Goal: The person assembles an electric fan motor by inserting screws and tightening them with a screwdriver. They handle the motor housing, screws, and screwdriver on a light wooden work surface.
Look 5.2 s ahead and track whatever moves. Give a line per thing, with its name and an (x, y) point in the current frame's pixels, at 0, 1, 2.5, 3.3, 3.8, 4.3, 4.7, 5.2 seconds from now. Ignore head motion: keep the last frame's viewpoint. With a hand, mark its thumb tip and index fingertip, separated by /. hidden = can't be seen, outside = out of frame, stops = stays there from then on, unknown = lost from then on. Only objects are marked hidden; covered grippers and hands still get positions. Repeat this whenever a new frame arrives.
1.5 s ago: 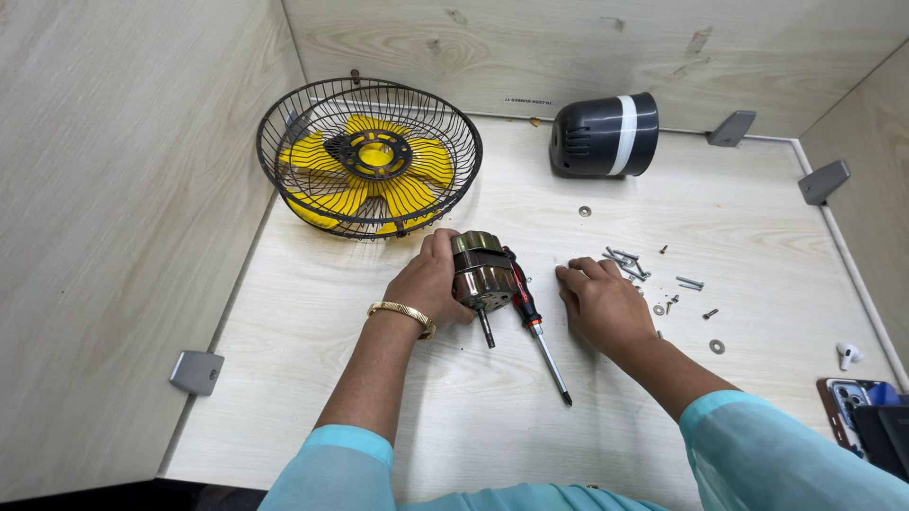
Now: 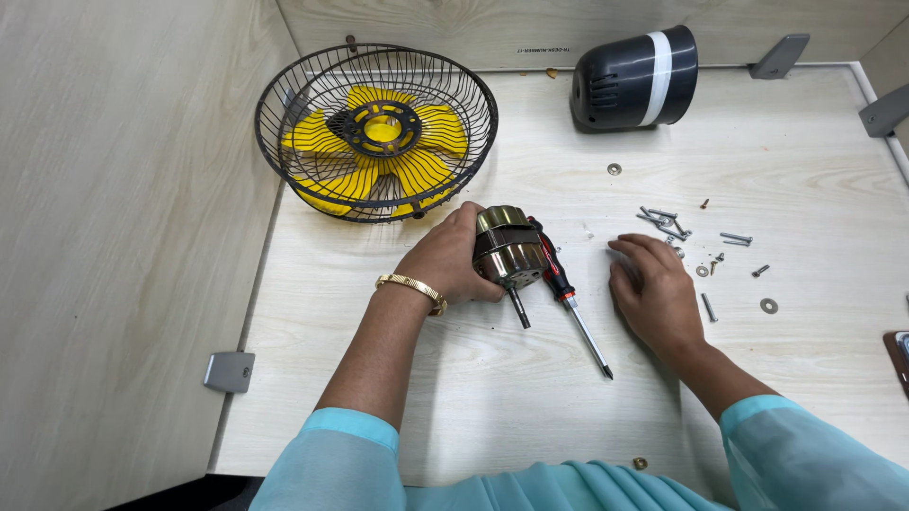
metal fan motor: (508, 247) (515, 248) (513, 245) (515, 239) (512, 236) (525, 244) (524, 245) (534, 238)
bunch of screws, nuts and washers: (703, 253) (648, 229) (632, 255) stops
long silver bolt: hidden hidden (564, 188) (523, 223) (521, 219) hidden hidden hidden
left hand: (498, 307)/(480, 221) (507, 307)/(482, 220) (506, 309)/(492, 206) (530, 276)/(502, 180) (533, 273)/(503, 176) (525, 296)/(523, 191) (480, 288)/(513, 207) (519, 268)/(509, 214)
right hand: (615, 270)/(614, 247) (614, 224)/(643, 194) (569, 200)/(567, 187) (541, 238)/(548, 209) (537, 233)/(539, 201) (526, 249)/(540, 205) (514, 252)/(534, 197) (524, 235)/(565, 192)

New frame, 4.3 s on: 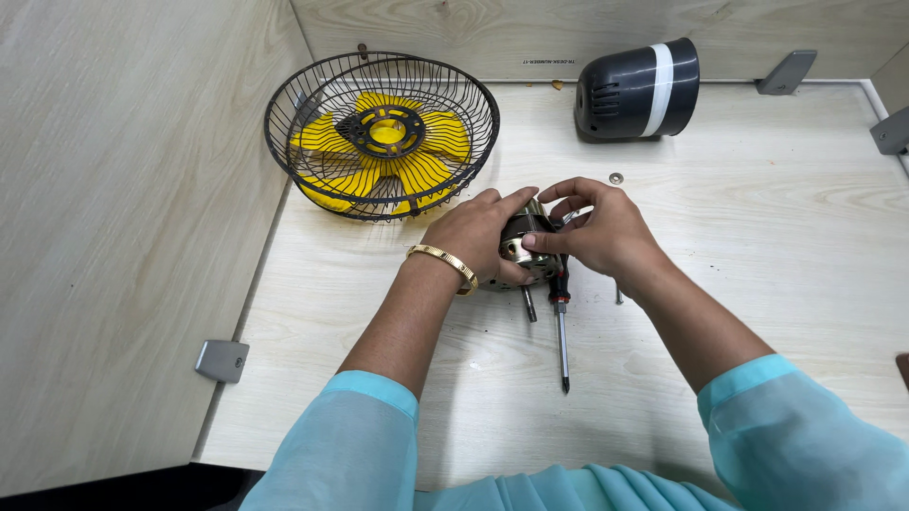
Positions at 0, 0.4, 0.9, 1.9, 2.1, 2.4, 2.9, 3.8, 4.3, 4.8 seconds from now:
metal fan motor: (525, 244) (524, 245) (534, 238) (533, 246) (531, 247) (522, 246) (520, 244) (522, 245) (519, 241) (520, 220)
red and black screwdriver: (560, 302) (560, 302) (560, 302) (560, 302) (560, 302) (560, 302) (569, 298) (666, 253) (671, 281) (671, 281)
left hand: (523, 296)/(527, 193) (479, 284)/(516, 208) (516, 266)/(510, 212) (547, 258)/(515, 251) (548, 277)/(512, 272) (535, 276)/(470, 237) (534, 273)/(503, 268) (533, 274)/(504, 269) (534, 270)/(502, 264) (543, 246)/(505, 238)
right hand: (526, 248)/(543, 207) (513, 250)/(536, 199) (524, 234)/(568, 195) (643, 242)/(644, 237) (626, 259)/(630, 254) (609, 260)/(613, 252) (559, 268)/(587, 265) (638, 247)/(667, 230) (580, 257)/(587, 255) (584, 235)/(603, 217)

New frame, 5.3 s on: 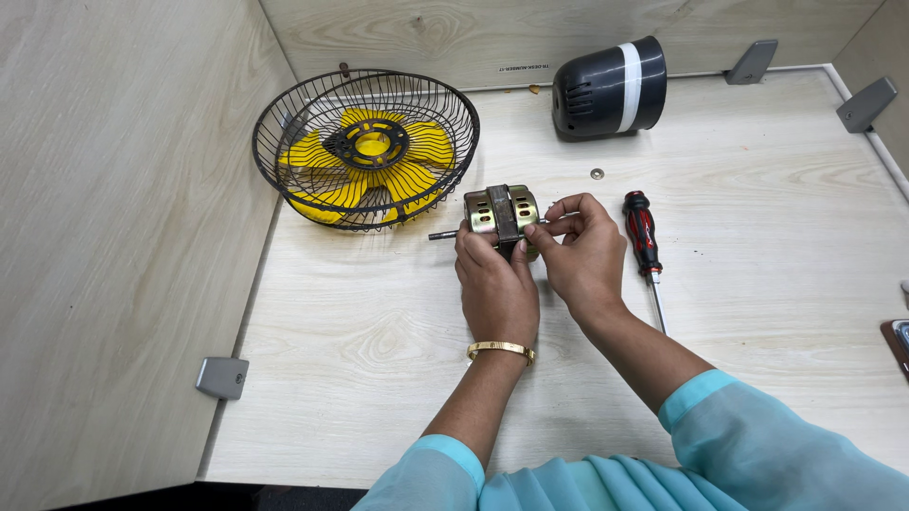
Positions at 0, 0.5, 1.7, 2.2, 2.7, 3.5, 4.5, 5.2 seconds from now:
right hand: (531, 232)/(550, 222) (525, 230)/(543, 220) (527, 239)/(522, 208) (527, 243)/(521, 216) (531, 240)/(533, 232) (528, 242)/(523, 230) stops

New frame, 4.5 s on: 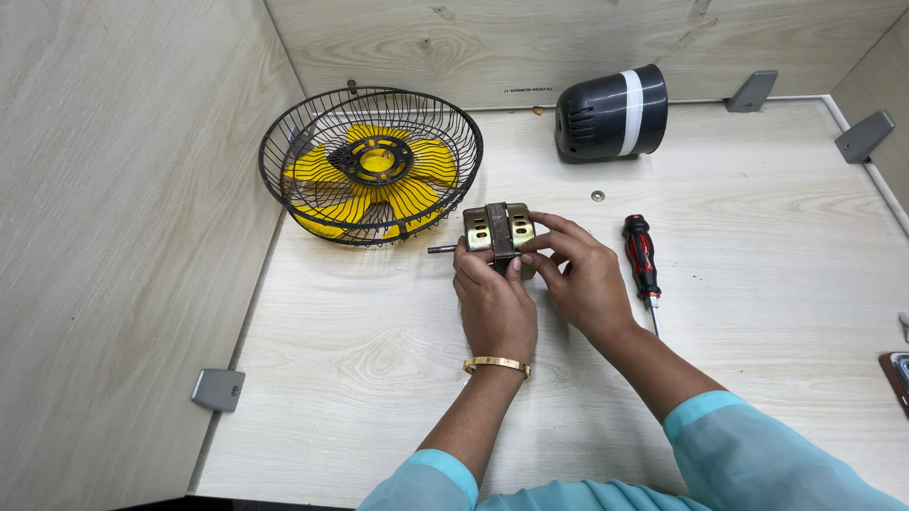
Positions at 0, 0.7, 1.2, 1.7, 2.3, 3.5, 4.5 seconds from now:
right hand: (525, 261)/(523, 252) (526, 258)/(524, 254) (522, 251)/(532, 227) (517, 248)/(538, 230) (532, 265)/(533, 258) (537, 260)/(541, 257) (537, 255)/(538, 252)

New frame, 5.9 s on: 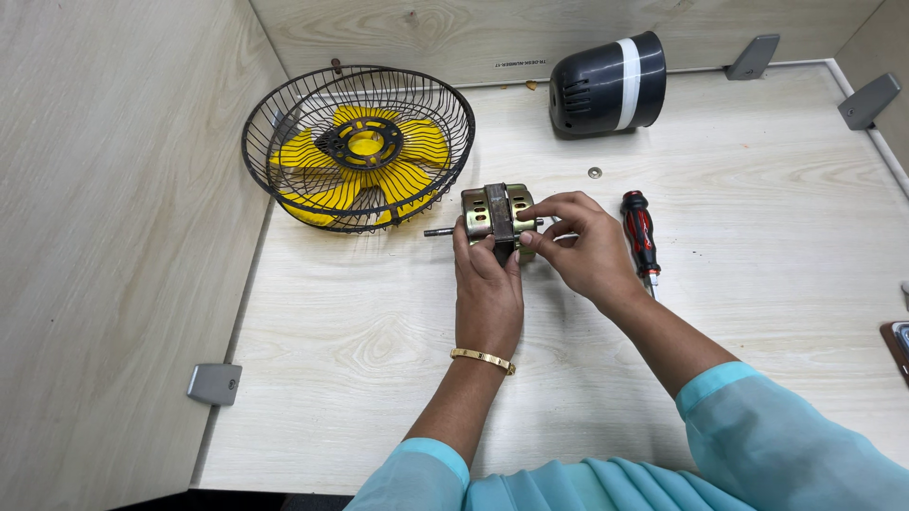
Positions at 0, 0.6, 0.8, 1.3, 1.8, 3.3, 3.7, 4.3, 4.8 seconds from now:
metal fan motor: (498, 217) (497, 215) (497, 214) (497, 216) (498, 218) (502, 221) (496, 219) (501, 233) (498, 238)
left hand: (516, 253)/(488, 242) (515, 249)/(488, 241) (514, 251)/(485, 239) (516, 251)/(486, 242) (516, 251)/(488, 244) (490, 264)/(495, 244) (482, 239)/(484, 220) (447, 260)/(496, 208) (442, 246)/(495, 205)
right hand: (521, 241)/(525, 219) (520, 242)/(523, 231) (517, 246)/(524, 232) (521, 243)/(523, 233) (525, 243)/(529, 235) (505, 273)/(514, 196) (493, 251)/(523, 184) (496, 259)/(518, 193) (524, 248)/(537, 198)

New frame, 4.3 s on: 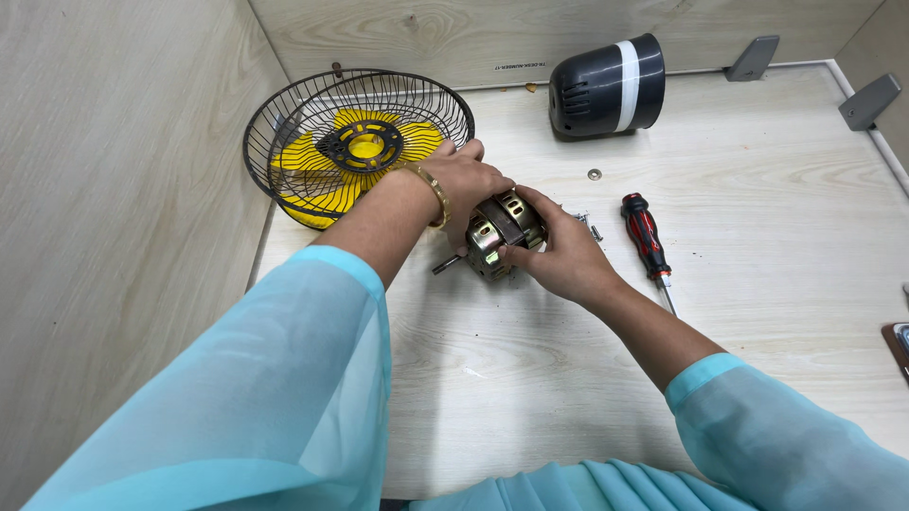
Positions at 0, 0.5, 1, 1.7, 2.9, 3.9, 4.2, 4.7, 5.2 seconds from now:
left hand: (449, 261)/(498, 208) (444, 247)/(497, 205) (466, 220)/(503, 192) (474, 219)/(503, 189) (475, 246)/(504, 193) (453, 271)/(514, 220) (457, 272)/(528, 209) (477, 285)/(525, 209) (482, 269)/(476, 253)
right hand: (498, 258)/(519, 192) (525, 247)/(539, 197) (580, 252)/(603, 248) (595, 244)/(607, 252) (537, 234)/(546, 233) (538, 226)/(541, 227) (540, 232)/(540, 232) (540, 233)/(541, 229) (543, 227)/(546, 224)

